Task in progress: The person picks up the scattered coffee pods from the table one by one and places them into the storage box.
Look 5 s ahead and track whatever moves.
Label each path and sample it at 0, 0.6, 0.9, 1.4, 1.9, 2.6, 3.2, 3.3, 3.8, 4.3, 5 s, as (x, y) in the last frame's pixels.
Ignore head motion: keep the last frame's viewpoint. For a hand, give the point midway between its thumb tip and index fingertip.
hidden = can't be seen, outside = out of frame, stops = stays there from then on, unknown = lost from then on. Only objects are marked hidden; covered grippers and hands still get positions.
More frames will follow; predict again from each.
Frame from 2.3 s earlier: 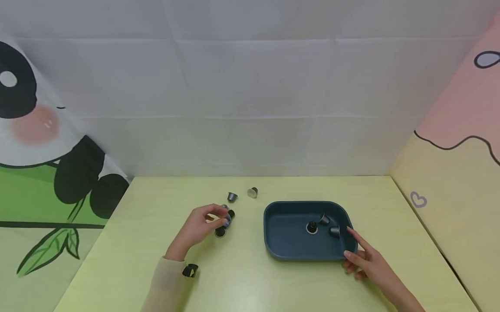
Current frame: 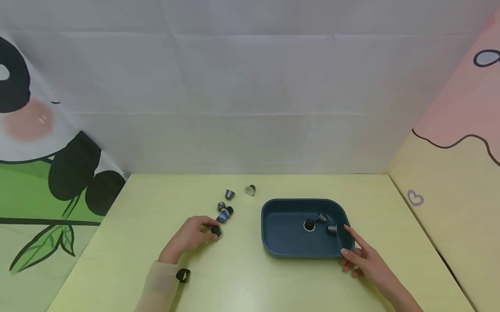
black coffee pod: (216, 231) (231, 224) (245, 222) (273, 213) (298, 210) (323, 208) (324, 222) (324, 224) (322, 232) stops
left hand: (213, 230) (228, 223) (241, 221) (269, 213) (294, 209) (318, 208) (318, 222) (318, 223) (318, 222) (323, 216) (313, 208)

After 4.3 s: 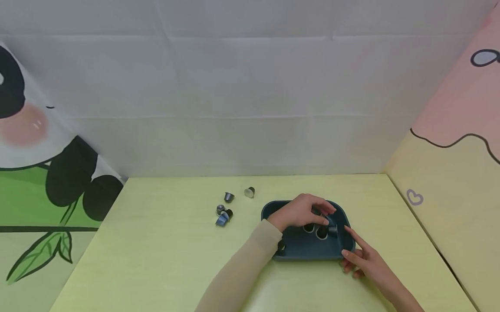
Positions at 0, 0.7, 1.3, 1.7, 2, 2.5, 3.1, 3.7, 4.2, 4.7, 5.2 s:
blue coffee pod: (223, 220) (223, 220) (223, 220) (223, 220) (223, 220) (223, 220) (222, 231) (222, 231) (223, 229) (227, 224) (236, 220)
left hand: (324, 217) (314, 209) (287, 204) (255, 201) (237, 206) (219, 215) (219, 226) (218, 230) (220, 228) (223, 224) (232, 220)

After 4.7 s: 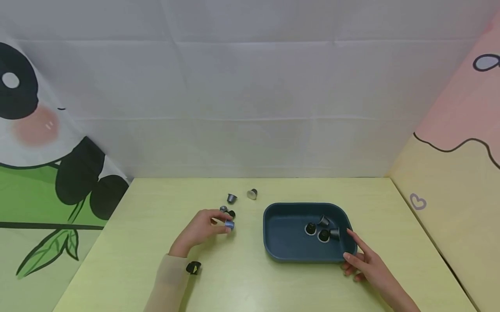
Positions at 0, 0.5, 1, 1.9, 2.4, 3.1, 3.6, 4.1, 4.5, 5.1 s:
blue coffee pod: (229, 224) (238, 220) (253, 221) (288, 218) (306, 216) (316, 200) (315, 212) (314, 214) (314, 214) (303, 220)
left hand: (225, 225) (234, 220) (249, 220) (284, 219) (301, 216) (311, 200) (311, 211) stops

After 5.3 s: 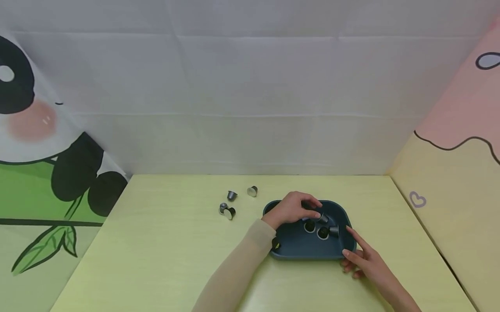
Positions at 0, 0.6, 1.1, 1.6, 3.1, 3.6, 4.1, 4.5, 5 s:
black coffee pod: (230, 212) (230, 212) (230, 212) (230, 212) (237, 220) (236, 221) (235, 219) (239, 216) (247, 213)
left hand: (313, 210) (306, 197) (282, 189) (250, 190) (232, 220) (232, 223) (233, 220) (236, 216) (243, 213)

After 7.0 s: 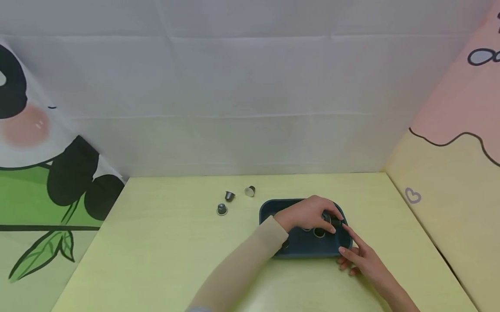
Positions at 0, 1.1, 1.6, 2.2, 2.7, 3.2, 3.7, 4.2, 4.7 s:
black coffee pod: (335, 224) (331, 244) stops
left hand: (330, 226) (330, 224) (315, 215) (263, 201) (222, 200) (220, 205) (218, 209) (219, 209) (223, 207)

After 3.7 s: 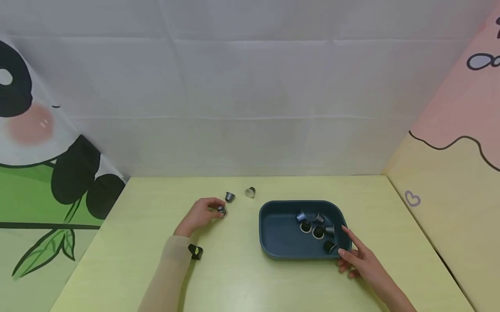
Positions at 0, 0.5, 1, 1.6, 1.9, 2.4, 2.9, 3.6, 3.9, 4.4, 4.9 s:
gray metallic coffee pod: (222, 211) (223, 211) (228, 210) (246, 211) (260, 215) (286, 220) (308, 214) (314, 210) (312, 212) (310, 215) (316, 219)
left hand: (218, 209) (219, 209) (223, 208) (242, 209) (255, 214) (281, 218) (303, 211) (309, 207) (307, 210) stops

